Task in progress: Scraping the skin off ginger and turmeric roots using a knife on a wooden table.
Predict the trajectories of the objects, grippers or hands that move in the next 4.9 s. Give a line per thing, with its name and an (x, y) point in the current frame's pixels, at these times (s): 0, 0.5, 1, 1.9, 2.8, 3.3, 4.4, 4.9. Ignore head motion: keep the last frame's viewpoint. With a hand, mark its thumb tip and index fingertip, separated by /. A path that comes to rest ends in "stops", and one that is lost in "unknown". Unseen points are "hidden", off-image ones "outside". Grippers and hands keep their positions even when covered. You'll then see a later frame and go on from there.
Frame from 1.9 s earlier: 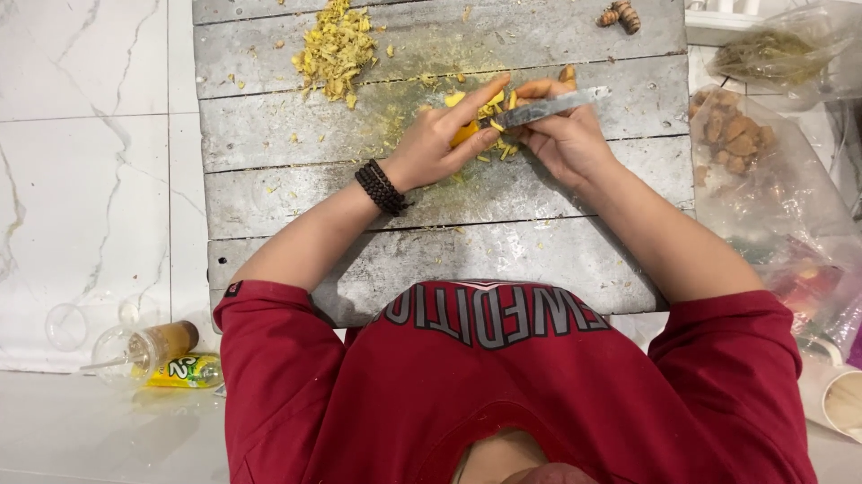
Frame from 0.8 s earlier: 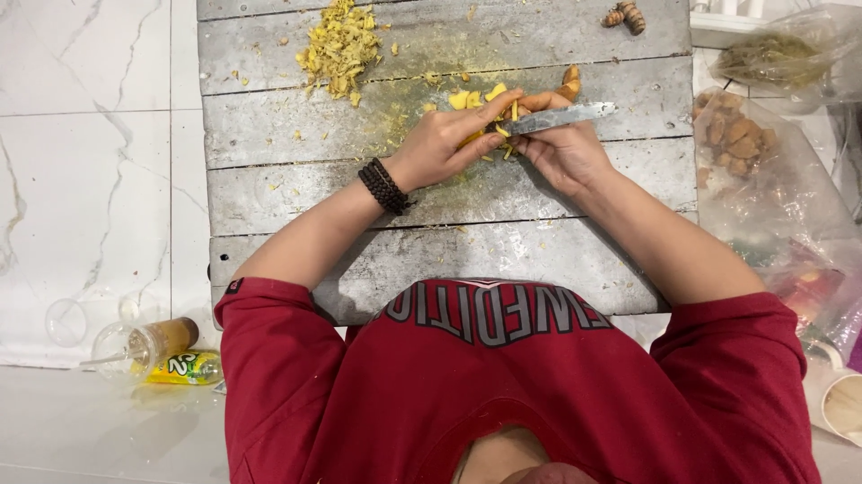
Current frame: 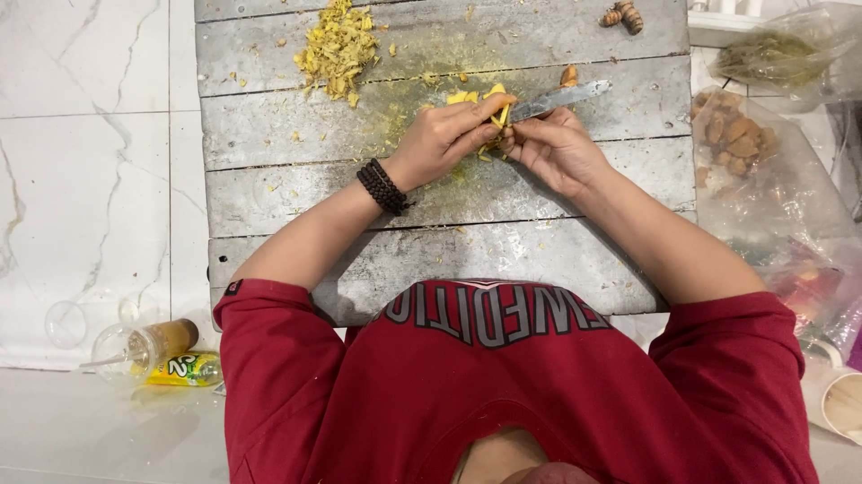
knife with orange handle: (529, 109) (521, 83) (522, 94) (522, 88) (523, 96) (520, 83) (473, 58) (463, 44)
left hand: (491, 131)/(506, 100) (490, 118)/(498, 75) (488, 118)/(491, 70) (488, 116)/(489, 70) (490, 122)/(495, 83) (490, 121)/(487, 70) (452, 104)/(447, 97) (459, 99)/(460, 74)
right hand: (515, 128)/(511, 118) (508, 128)/(515, 114) (493, 136)/(503, 124) (491, 154)/(514, 167) (487, 198)/(525, 195) (480, 202)/(489, 172) (466, 189)/(459, 103) (462, 190)/(471, 106)

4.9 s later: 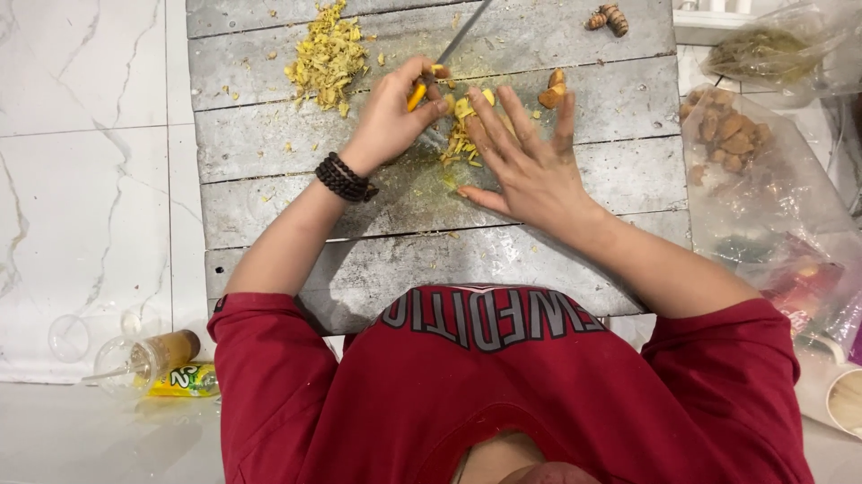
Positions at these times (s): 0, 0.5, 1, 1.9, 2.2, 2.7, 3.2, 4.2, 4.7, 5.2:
knife with orange handle: (450, 51) (480, 66) (519, 122) (514, 123) (514, 129) (515, 129) (516, 132) (514, 123) (515, 131) (516, 115)
small yellow ginger slice: hidden (487, 126) (503, 109) (498, 116) (499, 120) (498, 121) (500, 121) (497, 111) (502, 120) (498, 122)
left hand: (449, 105)/(448, 81) (484, 130)/(487, 105) (486, 139)/(499, 91) (482, 139)/(501, 101) (485, 145)/(504, 103) (483, 146)/(501, 105) (483, 145)/(502, 107) (485, 145)/(496, 96) (486, 145)/(504, 102) (480, 141)/(501, 109)
right hand: (455, 195)/(460, 112) (491, 137)/(491, 122) (508, 117)/(507, 104) (504, 125)/(509, 111) (503, 134)/(509, 115) (504, 131)/(511, 113) (504, 124)/(510, 113) (507, 127)/(510, 103) (512, 115)/(515, 106) (507, 125)/(512, 111)

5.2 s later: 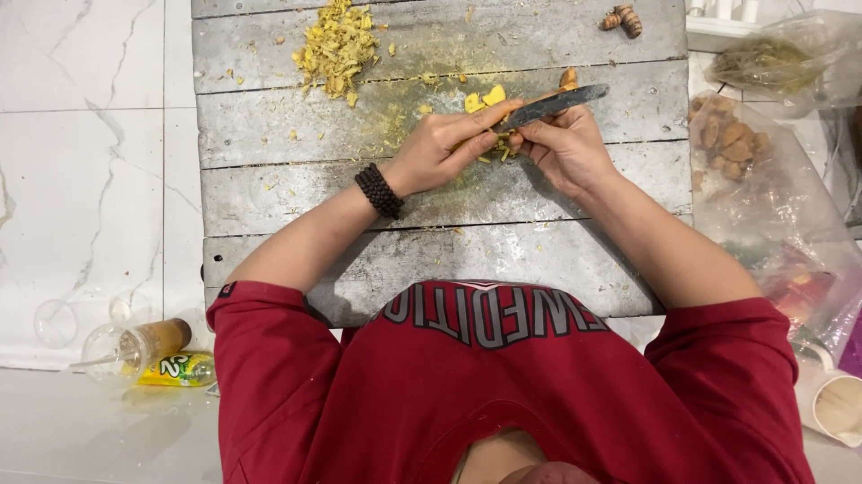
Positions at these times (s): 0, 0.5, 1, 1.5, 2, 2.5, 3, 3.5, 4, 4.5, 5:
knife with orange handle: (528, 113) (527, 132) (531, 119) (529, 115) (516, 107) (522, 127) (528, 120) (522, 112) (513, 85) (522, 114) (525, 134)
small yellow ginger slice: (506, 120) (510, 121) (509, 123) (506, 121) (517, 118) (511, 113) (508, 119) (507, 115) (517, 103) (514, 105) (506, 120)
left hand: (489, 138)/(513, 106) (497, 144)/(519, 97) (491, 141)/(514, 110) (490, 136)/(512, 108) (485, 128)/(499, 81) (495, 145)/(510, 97) (495, 143)/(511, 105) (492, 136)/(508, 103) (488, 115)/(495, 67) (493, 130)/(500, 85) (501, 145)/(514, 95)

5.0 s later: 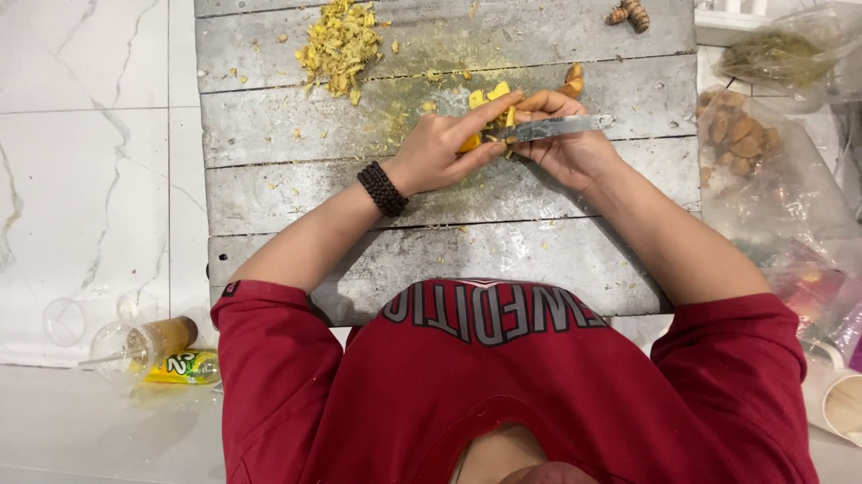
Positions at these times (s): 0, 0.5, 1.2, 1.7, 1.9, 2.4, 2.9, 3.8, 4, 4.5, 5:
knife with orange handle: (529, 132) (533, 131) (531, 137) (522, 155) (525, 150) (525, 134) (524, 131) (526, 139) (526, 139) (526, 127) (526, 120)
small yellow ginger slice: (510, 117) (514, 117) (516, 121) (508, 135) (511, 134) (508, 133) (507, 134) (514, 125) stops
left hand: (505, 143)/(519, 91) (502, 150)/(515, 99) (501, 153)/(520, 104) (496, 168)/(517, 113) (494, 165)/(516, 116) (494, 155)/(519, 117) (492, 148)/(515, 121) (496, 154)/(517, 101) (496, 154)/(518, 105) (489, 146)/(510, 120) (486, 142)/(505, 114)
right hand: (519, 116)/(522, 109) (518, 114)/(525, 111) (518, 119)/(517, 112) (513, 131)/(514, 117) (516, 130)/(520, 118) (518, 130)/(524, 120) (520, 141)/(528, 121) (524, 124)/(526, 114) (521, 126)/(524, 119) (520, 138)/(524, 119) (517, 132)/(522, 102)

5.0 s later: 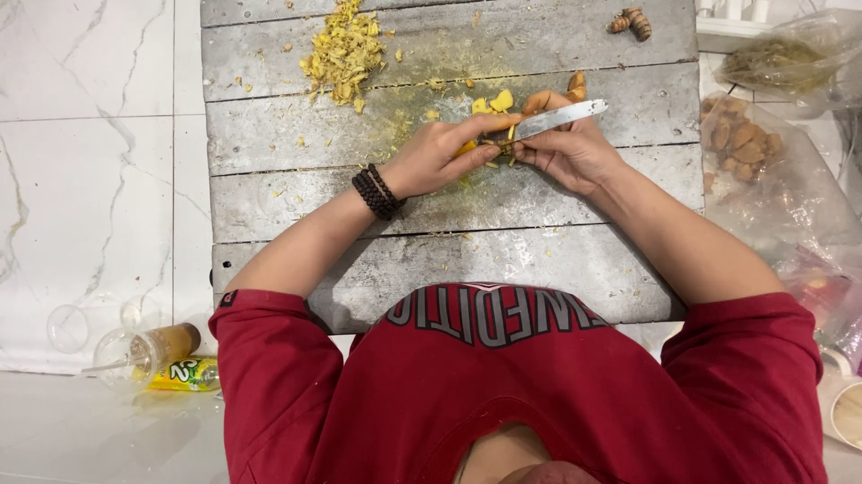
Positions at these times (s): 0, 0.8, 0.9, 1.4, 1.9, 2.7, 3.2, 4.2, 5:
knife with orange handle: (531, 128) (530, 147) (529, 148) (530, 140) (523, 109) (487, 85) (496, 101) (525, 145) (529, 133)
small yellow ginger slice: hidden (503, 101) (503, 101) (503, 101) (503, 101) (504, 102) (509, 113) (515, 130) (510, 135)
left hand: (490, 149)/(510, 122) (503, 162)/(527, 110) (503, 161)/(526, 113) (493, 158)/(514, 134) (485, 144)/(498, 94) (458, 117)/(478, 83) (465, 130)/(485, 100) (490, 160)/(513, 118) (492, 156)/(517, 123)
right hand: (521, 139)/(526, 110) (526, 134)/(526, 110) (525, 135)/(526, 111) (514, 151)/(522, 118) (520, 134)/(521, 121) (528, 121)/(504, 89) (516, 118)/(518, 108) (522, 135)/(520, 119) (518, 146)/(517, 110)

